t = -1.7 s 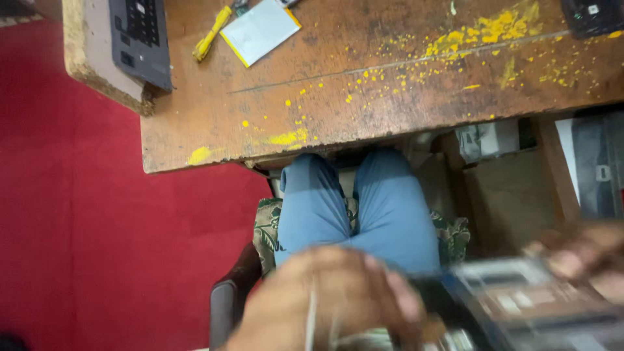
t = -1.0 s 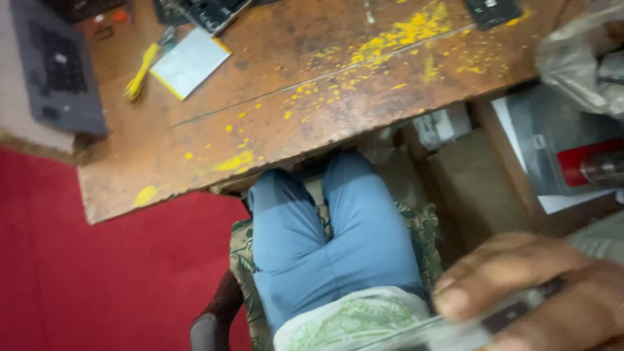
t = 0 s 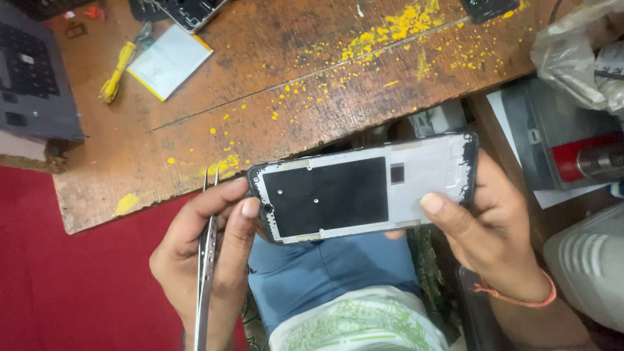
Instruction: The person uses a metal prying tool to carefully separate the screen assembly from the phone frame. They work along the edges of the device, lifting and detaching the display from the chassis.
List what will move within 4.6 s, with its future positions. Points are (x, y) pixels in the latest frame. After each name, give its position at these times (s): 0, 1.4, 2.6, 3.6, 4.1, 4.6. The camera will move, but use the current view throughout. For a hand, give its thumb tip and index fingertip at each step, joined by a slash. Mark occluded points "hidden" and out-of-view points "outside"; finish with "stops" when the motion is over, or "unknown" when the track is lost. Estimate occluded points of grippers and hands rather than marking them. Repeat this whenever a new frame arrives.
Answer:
phone frame with black and silver plate: (361, 189) (338, 133) (307, 94) (299, 80) (301, 81) (303, 85)
metal tweezers: (206, 268) (260, 154) (246, 106) (307, 70) (301, 74) (304, 79)
left hand: (251, 205)/(239, 185) (294, 187)/(283, 102) (285, 146)/(262, 74) (331, 56)/(323, 46) (330, 60)/(315, 57) (331, 67)/(316, 60)
right hand: (431, 197)/(415, 161) (378, 137)/(365, 118) (362, 117)/(349, 66) (384, 113)/(342, 57) (378, 113)/(345, 58) (379, 117)/(345, 65)

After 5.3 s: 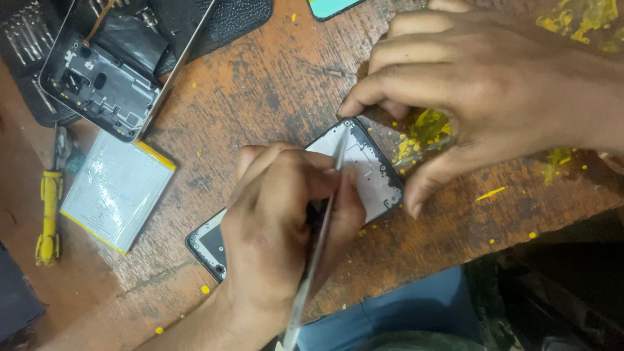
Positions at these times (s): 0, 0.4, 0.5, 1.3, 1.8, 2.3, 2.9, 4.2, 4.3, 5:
metal tweezers: (319, 244) (322, 236) (321, 235) (320, 228) (326, 229) (326, 227) (326, 225) (326, 222) (327, 222) (332, 223)
left hand: (356, 175)/(330, 190) (348, 177)/(330, 186) (350, 177)/(330, 183) (353, 174)/(329, 185) (359, 179)/(335, 183) (360, 177)/(337, 181) (357, 171)/(333, 181) (359, 169)/(337, 175) (358, 170)/(336, 175) (363, 174)/(339, 181)
right hand: (432, 203)/(359, 104) (430, 201)/(358, 102) (432, 201)/(359, 102) (433, 204)/(364, 106) (433, 209)/(365, 109) stops

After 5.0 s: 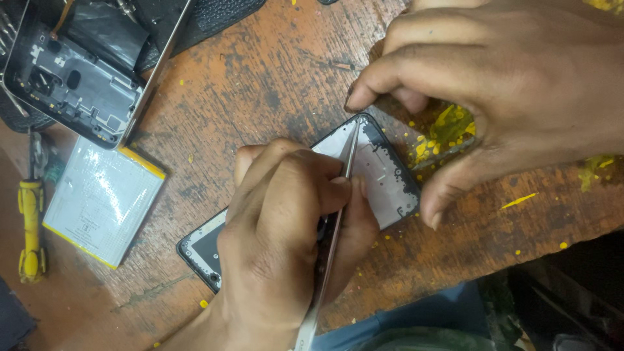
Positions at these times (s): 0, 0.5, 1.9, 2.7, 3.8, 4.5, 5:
metal tweezers: (332, 244) (335, 246) (336, 243) (343, 243) (332, 251) (329, 267) (320, 273)
left hand: (364, 181)/(338, 197) (367, 183)/(344, 194) (374, 185)/(350, 193) (373, 187)/(351, 192) (368, 195)/(342, 203) (367, 205)/(346, 215) (362, 210)/(339, 219)

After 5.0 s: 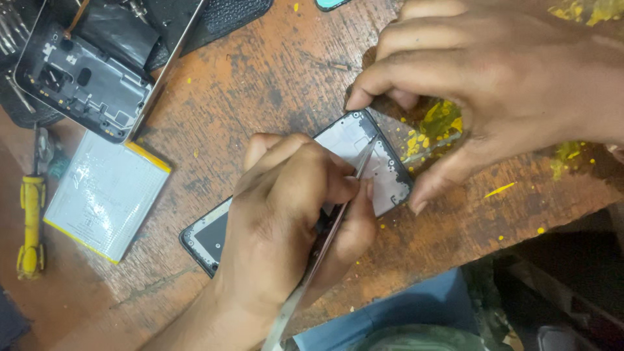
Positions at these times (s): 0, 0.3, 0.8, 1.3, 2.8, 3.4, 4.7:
metal tweezers: (324, 249) (320, 251) (297, 242) (321, 252) (339, 261) (325, 261) (325, 247)
left hand: (362, 195)/(342, 197) (365, 191)/(340, 196) (357, 202)/(321, 203) (365, 190)/(333, 202) (375, 226)/(358, 217) (366, 218)/(349, 220) (364, 205)/(344, 214)
right hand: (436, 201)/(367, 100) (442, 200)/(366, 98) (417, 154)/(391, 128) unknown

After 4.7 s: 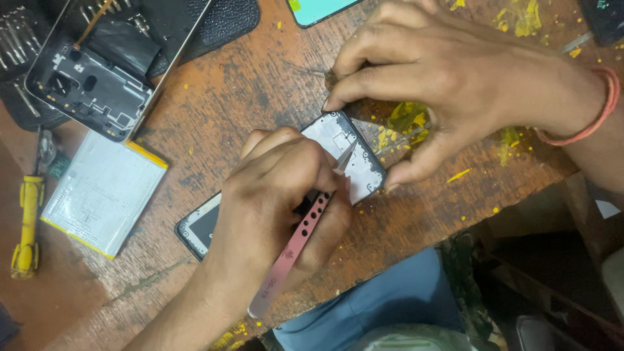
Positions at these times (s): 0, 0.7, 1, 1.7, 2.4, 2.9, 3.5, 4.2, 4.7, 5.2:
phone frame with black and silver plate: (281, 187) (283, 202) stops
metal tweezers: (305, 229) (310, 239) (311, 237) (316, 244) (319, 252) (319, 245) (317, 244) (318, 252) (317, 261) (328, 266)
left hand: (340, 196)/(320, 198) (351, 202)/(328, 205) (350, 199)/(325, 203) (357, 211)/(336, 215) (358, 216)/(338, 216) (362, 213)/(342, 212) (363, 209)/(341, 214) (361, 230)/(343, 223) (360, 235)/(342, 227) (369, 233)/(351, 230)

